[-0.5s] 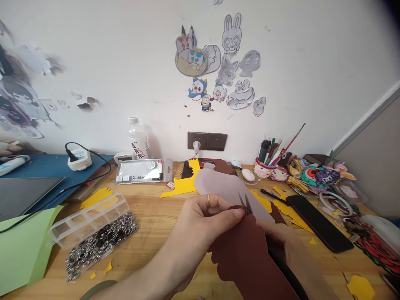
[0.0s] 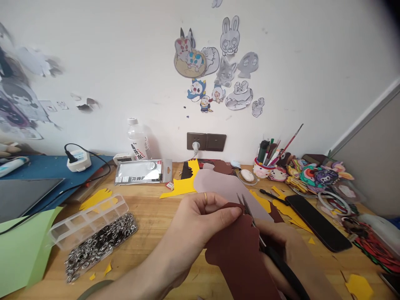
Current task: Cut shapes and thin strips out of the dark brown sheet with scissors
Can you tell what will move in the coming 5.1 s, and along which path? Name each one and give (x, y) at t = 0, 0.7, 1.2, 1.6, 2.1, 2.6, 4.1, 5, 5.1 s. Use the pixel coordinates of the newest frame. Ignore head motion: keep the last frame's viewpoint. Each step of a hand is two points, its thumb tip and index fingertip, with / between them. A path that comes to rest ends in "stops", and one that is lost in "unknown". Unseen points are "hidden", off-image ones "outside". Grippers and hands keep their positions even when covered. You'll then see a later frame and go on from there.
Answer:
black-handled scissors: (258, 230) (262, 240) (260, 238) (260, 238) (262, 229) (277, 216) (271, 216) (261, 213) (262, 212)
brown scalloped cutout: (236, 250) (227, 240) (221, 233) (219, 230) (227, 242) (232, 220) (229, 206) (227, 203) (228, 200)
left hand: (243, 207)/(238, 219) (239, 211)/(233, 207) (234, 207)/(225, 198) (230, 206)/(223, 197) (238, 218)/(234, 211) (240, 212)/(235, 203) (221, 184)/(225, 194) (202, 174)/(235, 181) (200, 174)/(235, 180)

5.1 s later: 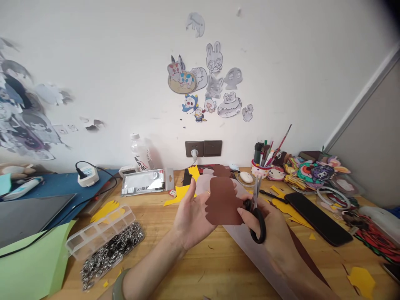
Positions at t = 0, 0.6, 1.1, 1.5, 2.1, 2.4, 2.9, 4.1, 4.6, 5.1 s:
black-handled scissors: (256, 210) (262, 208) (253, 212) (256, 208) (251, 226) stops
brown scalloped cutout: (223, 202) (228, 196) (221, 205) (199, 195) (187, 194) (182, 192) (173, 190) (182, 191) (198, 207) (213, 217)
brown jagged strip: hidden hidden outside outside outside outside (205, 246) hidden outside outside
thin pale mauve paper strip: hidden hidden outside outside outside outside (211, 271) hidden hidden hidden
left hand: (197, 180)/(228, 182) (194, 181)/(229, 182) (202, 182)/(230, 186) (198, 179)/(208, 178) (189, 178)/(198, 175) (185, 176)/(193, 175) (177, 172)/(185, 169) (185, 176)/(194, 174) (201, 194)/(217, 184) (210, 198)/(225, 193)

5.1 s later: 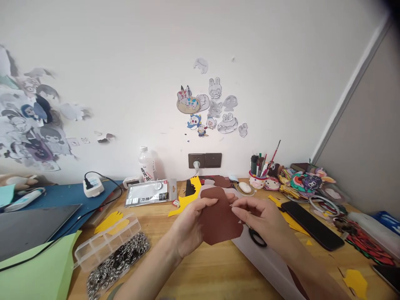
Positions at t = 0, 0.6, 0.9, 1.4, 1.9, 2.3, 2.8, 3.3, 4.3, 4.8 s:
brown scalloped cutout: (220, 217) (211, 231) (206, 252) (206, 252) (205, 255) (214, 247) (222, 274) (218, 285) (235, 288) (235, 288)
brown jagged strip: outside outside outside outside outside hidden hidden hidden (199, 262) (196, 271)
thin pale mauve paper strip: hidden outside outside outside outside (177, 273) (176, 241) stops
left hand: (217, 201)/(229, 197) (215, 214)/(217, 220) (192, 234)/(198, 228) (193, 270)/(202, 273) outside (182, 252)/(180, 229) (207, 275)/(207, 261) (173, 278)/(174, 271) (204, 247)/(206, 247) (265, 274)/(254, 266)
right hand: (233, 207)/(231, 213) (241, 212)/(240, 219) (263, 225)/(259, 227) (222, 244)/(218, 238) (213, 244)/(215, 243) (223, 245)/(224, 243) (230, 249)/(224, 235) (229, 271)/(220, 269) (263, 212)/(249, 216) (263, 222)/(272, 237)

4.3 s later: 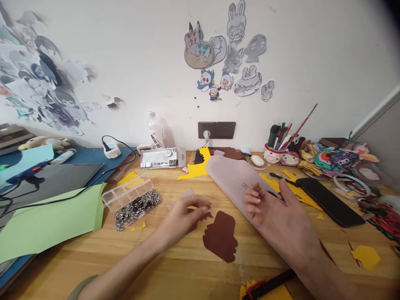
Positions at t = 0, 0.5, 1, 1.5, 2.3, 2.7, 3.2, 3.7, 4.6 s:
left hand: (207, 206)/(210, 206) (268, 235)/(256, 227) (272, 234)/(260, 228) (266, 228)/(256, 226) (275, 223)/(275, 226) (274, 222)/(273, 225) (272, 218)/(267, 223) (263, 203)/(264, 196) (266, 207)/(255, 206)
right hand: (277, 181)/(259, 184) (274, 192)/(283, 206) (280, 188)/(293, 211) (281, 191)/(299, 220) (276, 199)/(289, 232) (271, 197)/(281, 228) (268, 196)/(279, 226) (264, 196)/(266, 217) (255, 205)/(277, 227)

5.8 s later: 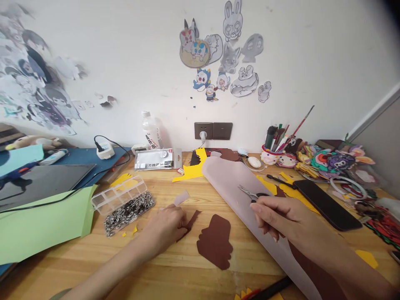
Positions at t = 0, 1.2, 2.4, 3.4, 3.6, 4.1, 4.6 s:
black-handled scissors: (256, 197) (256, 197) (259, 204) (264, 196) (275, 200) (265, 213) (266, 211)
brown jagged strip: (191, 221) (231, 217) (237, 165) (225, 156) (224, 157) (228, 162) (229, 160)
left hand: (184, 226)/(184, 228) (229, 200)/(238, 215) (239, 168)/(231, 173) (227, 163)/(218, 165) (226, 162)/(217, 162) (230, 167)/(220, 168) (231, 167)/(221, 169)
right hand: (252, 206)/(263, 230) (243, 205)/(238, 209) (262, 204)/(261, 199) (264, 198)/(257, 189) (267, 205)/(259, 194) (266, 229)/(249, 205) (264, 225)/(251, 207)

